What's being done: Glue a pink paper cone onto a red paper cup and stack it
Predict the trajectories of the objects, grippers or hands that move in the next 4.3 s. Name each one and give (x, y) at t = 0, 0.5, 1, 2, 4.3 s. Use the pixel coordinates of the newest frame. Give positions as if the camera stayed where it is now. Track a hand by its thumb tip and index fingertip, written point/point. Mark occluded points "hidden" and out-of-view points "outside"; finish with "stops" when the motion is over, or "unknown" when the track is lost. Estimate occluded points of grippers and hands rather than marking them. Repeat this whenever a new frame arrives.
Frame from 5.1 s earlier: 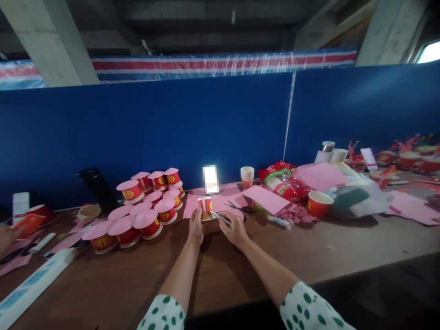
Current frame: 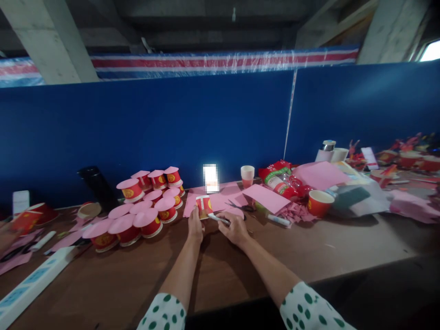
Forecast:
white glue pen: (219, 219) (220, 218) (222, 216) (224, 210) (224, 211)
right hand: (221, 221)/(216, 217) (221, 221)/(216, 216) (225, 214)/(219, 216) (227, 212)/(225, 206) (224, 219)/(219, 210)

